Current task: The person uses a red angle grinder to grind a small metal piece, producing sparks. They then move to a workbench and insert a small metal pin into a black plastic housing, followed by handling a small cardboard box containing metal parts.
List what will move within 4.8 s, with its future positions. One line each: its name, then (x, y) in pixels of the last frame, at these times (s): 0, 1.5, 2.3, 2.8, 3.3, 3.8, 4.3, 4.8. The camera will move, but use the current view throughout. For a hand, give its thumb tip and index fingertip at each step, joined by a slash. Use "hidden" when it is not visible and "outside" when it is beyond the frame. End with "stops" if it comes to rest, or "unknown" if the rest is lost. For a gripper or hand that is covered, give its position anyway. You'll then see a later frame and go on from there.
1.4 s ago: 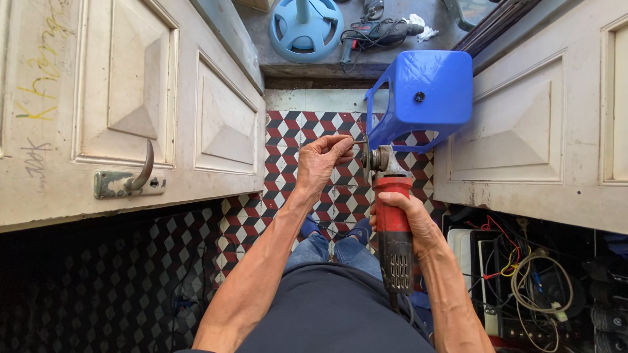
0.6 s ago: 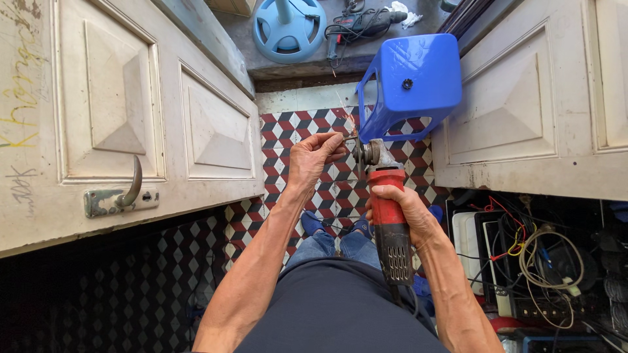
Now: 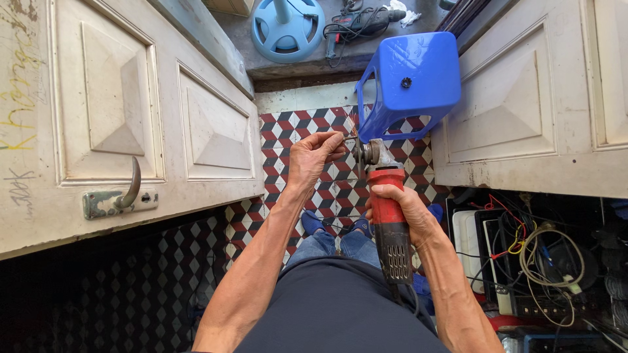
red angle grinder: (389, 210) (394, 209) (392, 206) (391, 206) (392, 207) (395, 207) (396, 209) (390, 171)
small metal pin: (349, 138) (348, 138) (348, 145) (351, 148) (356, 147) (363, 147) (362, 150) hidden
left hand: (337, 138)/(340, 136) (334, 140)/(342, 141) (337, 146)/(343, 153) (340, 146)/(346, 152) (346, 148)/(347, 151) (356, 152)/(354, 151) (359, 158)/(356, 151) (328, 204)/(336, 202)
right hand: (377, 189)/(371, 186) (385, 187)/(377, 186) (383, 184)/(376, 183) (380, 185)/(375, 184) (383, 185)/(377, 187) (386, 187)/(380, 188) (386, 189)/(380, 189) (380, 152)/(378, 157)

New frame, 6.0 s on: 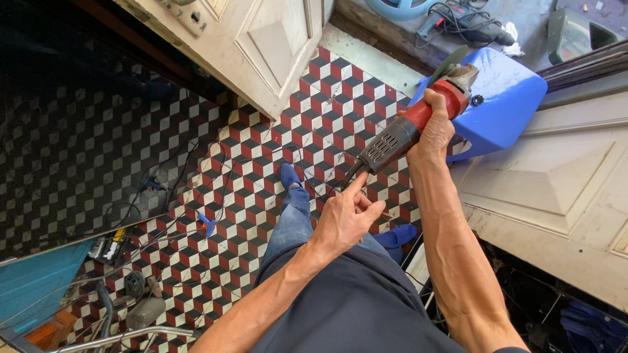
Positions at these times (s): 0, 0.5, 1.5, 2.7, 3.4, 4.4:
red angle grinder: (416, 120) (401, 119) (276, 258) outside outside outside
left hand: (381, 204)/(362, 167) (359, 214)/(350, 171) outside outside outside outside
right hand: (429, 91)/(425, 100) (410, 93)/(407, 101) (252, 256)/(257, 234) outside outside outside

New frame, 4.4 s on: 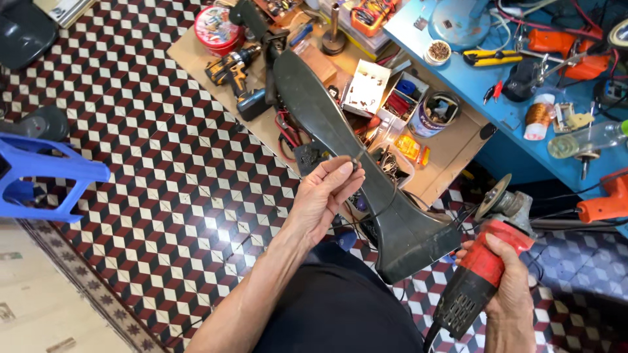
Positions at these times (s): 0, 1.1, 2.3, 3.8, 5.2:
red angle grinder: (485, 263) (442, 229) (426, 232) (462, 232) outside
small metal pin: (357, 159) (351, 90) (346, 74) hidden hidden
left hand: (344, 168)/(349, 161) (345, 97)/(343, 76) (346, 79)/(346, 45) (433, 240)/(428, 253) outside
right hand: (493, 239)/(479, 237) (451, 207)/(443, 210) (435, 210)/(430, 217) (489, 224)/(477, 221) outside

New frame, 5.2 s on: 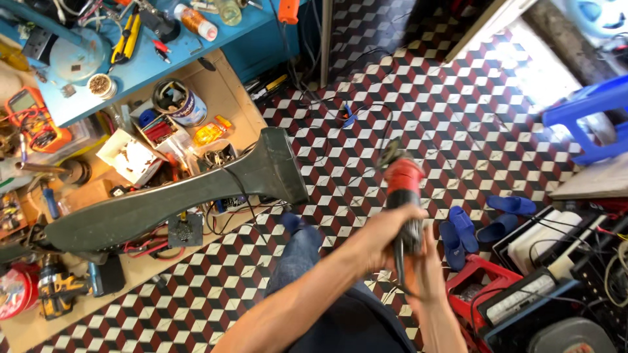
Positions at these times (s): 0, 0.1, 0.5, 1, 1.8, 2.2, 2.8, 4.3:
red angle grinder: (403, 192) (386, 184) (345, 151) (335, 97) (265, 99) (238, 90) (222, 87) (213, 93)
left hand: (421, 214)/(415, 220) (405, 189)/(402, 199) (375, 165)/(373, 176) (380, 127)/(365, 135) (322, 171)/(323, 156) (278, 212)/(276, 200) (237, 202)/(245, 194) (100, 275)/(121, 259)
right hand: (433, 231)/(406, 225) (419, 248)/(386, 261) (434, 245)/(430, 244) (408, 118)/(399, 133) (268, 113)/(272, 108) (232, 98)/(240, 86) (241, 106)/(235, 88) (53, 239)/(40, 245)

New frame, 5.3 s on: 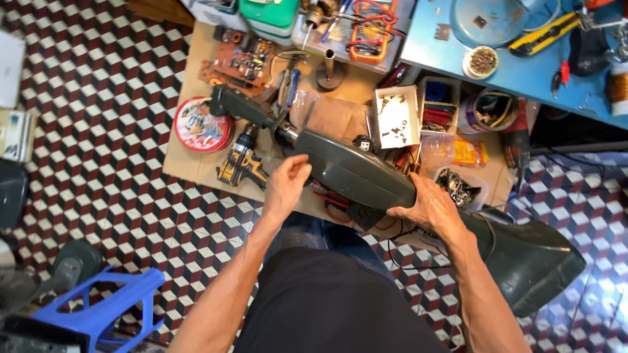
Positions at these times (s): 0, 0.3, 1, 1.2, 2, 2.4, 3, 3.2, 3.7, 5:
small metal pin: hidden hidden hidden hidden hidden (429, 89) (451, 78) (451, 76) (451, 82) (440, 88)
left hand: (306, 166)/(303, 157) (289, 150)/(285, 141) (295, 157)/(290, 148) (292, 155)/(289, 148) (297, 154)/(296, 149) (426, 93)/(430, 71) (455, 77)/(453, 63) (457, 73)/(456, 60) (456, 79)/(453, 67) (445, 91)/(443, 79)
right hand: (389, 215)/(414, 173) (392, 215)/(406, 179) (391, 213)/(409, 175) (402, 170)/(413, 151) (388, 102)/(395, 99) (433, 98)/(440, 87) (459, 90)/(453, 80) (460, 89)/(453, 78) (461, 89)/(460, 82) (455, 90)/(451, 86)

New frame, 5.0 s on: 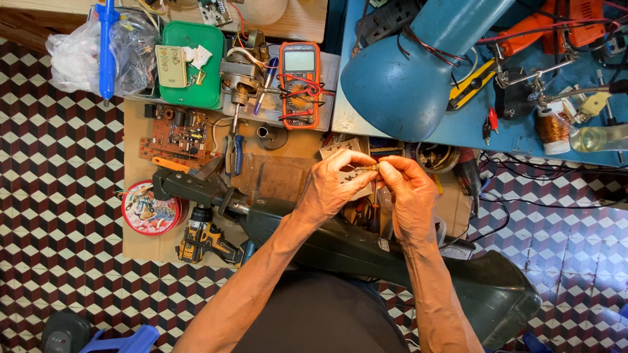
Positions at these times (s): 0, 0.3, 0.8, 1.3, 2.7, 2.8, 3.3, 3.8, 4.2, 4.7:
small metal pin: (371, 168) (369, 169) (336, 181) (269, 196) (269, 198) (269, 200) (273, 195) (271, 196) (274, 198) (255, 187)
black plastic fan stand housing: (358, 253) (358, 253) (358, 253) (358, 253) (337, 245) (335, 245) (333, 241) (324, 243) (313, 245) (302, 247)
left hand: (374, 174)/(371, 160) (372, 177)/(365, 150) (311, 236)/(310, 228) (255, 240)/(243, 232) (254, 232)/(249, 225) (263, 232)/(255, 220) (277, 235)/(262, 215) (278, 236)/(270, 216) (270, 232)/(268, 215) (234, 225)/(223, 216)
right hand: (385, 167)/(382, 160) (385, 168)/(383, 160) (348, 177)/(347, 170) (275, 186)/(276, 186) (272, 195)/(275, 195) (271, 197)/(275, 195) (272, 193)/(280, 193) (269, 192)/(289, 198) (274, 195)/(282, 197) (256, 182)/(260, 179)

